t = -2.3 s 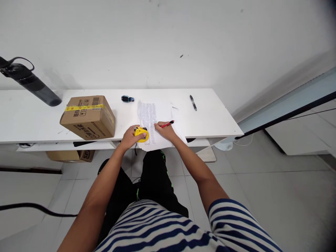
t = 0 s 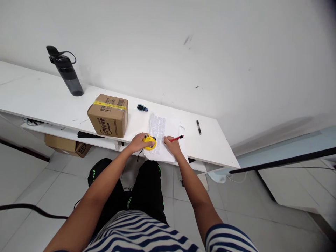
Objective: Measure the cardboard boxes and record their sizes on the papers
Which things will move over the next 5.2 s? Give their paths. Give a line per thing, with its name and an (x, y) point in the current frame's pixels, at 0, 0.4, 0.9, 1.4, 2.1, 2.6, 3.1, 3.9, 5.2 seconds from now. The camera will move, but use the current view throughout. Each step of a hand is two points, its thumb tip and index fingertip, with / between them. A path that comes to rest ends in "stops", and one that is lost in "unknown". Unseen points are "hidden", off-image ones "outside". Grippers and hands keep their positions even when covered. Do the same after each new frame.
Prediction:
yellow tape measure: (150, 143) (148, 144) (125, 120) (92, 105) (129, 109) (129, 108) (88, 102) (154, 147) (111, 101)
red pen: (176, 139) (166, 140) hidden hidden (157, 134) stops
small cardboard box with yellow tape: (108, 115) (108, 115) (108, 115) (108, 115) (108, 115) (108, 115) (108, 115) (108, 115) (114, 126)
left hand: (154, 144)/(151, 139) (153, 145)/(149, 142) (120, 120)/(120, 107) (92, 115)/(85, 106) (94, 114)/(94, 107) (93, 112)/(94, 105) (92, 111)/(79, 104) (152, 144)/(154, 144) (102, 105)/(109, 103)
right hand: (165, 137)/(168, 144) (167, 136)/(167, 133) (124, 125)/(125, 115) (90, 108)/(96, 101) (127, 116)/(133, 110) (125, 113)/(132, 107) (81, 107)/(91, 99) (155, 148)/(151, 147) (107, 105)/(112, 92)

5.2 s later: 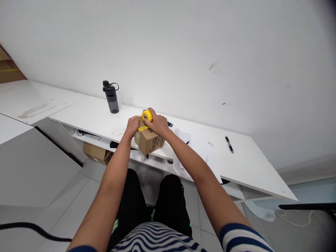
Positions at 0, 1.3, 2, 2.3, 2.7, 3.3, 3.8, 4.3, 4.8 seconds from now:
yellow tape measure: (148, 116) (156, 112) (126, 124) (119, 127) (132, 122) (166, 129) (132, 120) (173, 152) (179, 143)
small cardboard box with yellow tape: (149, 137) (146, 134) (131, 144) (145, 125) stops
left hand: (139, 120)/(143, 118) (130, 120)/(133, 122) (112, 133)/(116, 133) (122, 139)/(119, 134) (132, 129)/(130, 123) (132, 129)/(130, 123) (133, 126)/(129, 119) (171, 153)/(167, 144) (184, 141)/(177, 139)
right hand: (144, 119)/(148, 109) (152, 114)/(158, 108) (124, 124)/(128, 122) (118, 132)/(117, 120) (133, 125)/(131, 114) (166, 133)/(166, 122) (132, 123)/(133, 113) (179, 159)/(180, 146) (195, 142)/(191, 139)

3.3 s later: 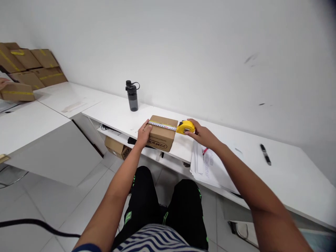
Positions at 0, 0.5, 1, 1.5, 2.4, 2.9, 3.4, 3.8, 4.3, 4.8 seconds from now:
yellow tape measure: (186, 127) (151, 116) (193, 152) (199, 144) (196, 141) stops
red pen: (205, 150) (205, 150) (205, 150) (209, 142) (231, 156) (234, 156) stops
left hand: (151, 125)/(149, 119) (152, 122)/(149, 115) (191, 152)/(186, 143) (206, 142)/(198, 139) (201, 137)/(194, 138) stops
right hand: (186, 131)/(186, 120) (151, 119)/(152, 109) (200, 160)/(202, 147) (219, 144)/(214, 140) (216, 151)/(214, 158) (217, 151)/(217, 159) (218, 151)/(219, 159) (219, 152)/(219, 160) (219, 152)/(221, 160) (218, 150)/(217, 158)

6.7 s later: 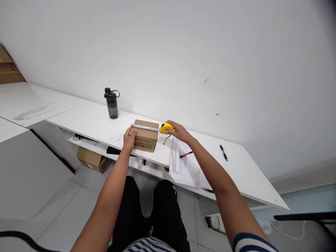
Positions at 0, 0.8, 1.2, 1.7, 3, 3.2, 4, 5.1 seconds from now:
yellow tape measure: (167, 128) (135, 125) (145, 127) (165, 134) (161, 119) (158, 127) (155, 126) (181, 138)
small cardboard box with yellow tape: (145, 136) (153, 144) (156, 144) (154, 142) (150, 146) (149, 146) (156, 145) (158, 139)
left hand: (137, 130)/(133, 125) (152, 141)/(140, 136) (149, 134)/(139, 125) (150, 134)/(146, 129) (135, 146)/(135, 144) (133, 144)/(135, 144) (148, 132)/(150, 130) (147, 132)/(148, 127)
right hand: (167, 131)/(164, 122) (136, 127)/(135, 116) (146, 128)/(144, 120) (166, 137)/(164, 128) (161, 121)/(165, 109) (160, 126)/(164, 115) (157, 128)/(155, 120) (185, 141)/(181, 132)

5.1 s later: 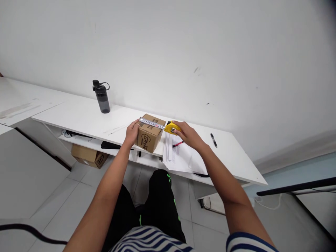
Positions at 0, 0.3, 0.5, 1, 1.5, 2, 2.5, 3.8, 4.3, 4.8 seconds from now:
yellow tape measure: (172, 128) (155, 121) (140, 115) (166, 160) (175, 169) (173, 142) (169, 142) stops
red pen: (177, 144) (177, 144) (177, 144) (177, 144) (177, 144) (188, 137) (202, 142) (194, 145) stops
left hand: (139, 124)/(140, 119) (138, 124)/(139, 119) (137, 124)/(137, 119) (142, 121)/(134, 115) (183, 174)/(176, 163) (177, 147)/(174, 139) (174, 144)/(170, 139) stops
right hand: (175, 130)/(172, 122) (156, 122)/(153, 114) (143, 117)/(140, 109) (175, 159)/(166, 155) (185, 173)/(173, 174) (190, 140)/(187, 138) (185, 140)/(179, 146) (180, 146)/(181, 152) stops

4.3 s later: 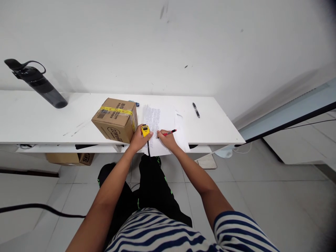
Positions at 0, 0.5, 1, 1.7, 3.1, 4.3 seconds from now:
yellow tape measure: (145, 130) (145, 130) (144, 129) (141, 147) (98, 108) (134, 111)
red pen: (168, 133) (168, 133) (168, 133) hidden (141, 140) (141, 140)
small cardboard box with yellow tape: (116, 120) (116, 120) (116, 120) (116, 120) (114, 133) (113, 133)
left hand: (151, 133)/(145, 126) (151, 133)/(145, 126) (150, 131)/(145, 125) (156, 160)/(144, 131) (98, 122)/(95, 114) (102, 122)/(99, 114)
right hand: (157, 132)/(160, 138) (157, 131)/(160, 139) (157, 132)/(160, 139) (151, 124)/(145, 116) (93, 112)/(99, 100) (129, 122)/(137, 111)

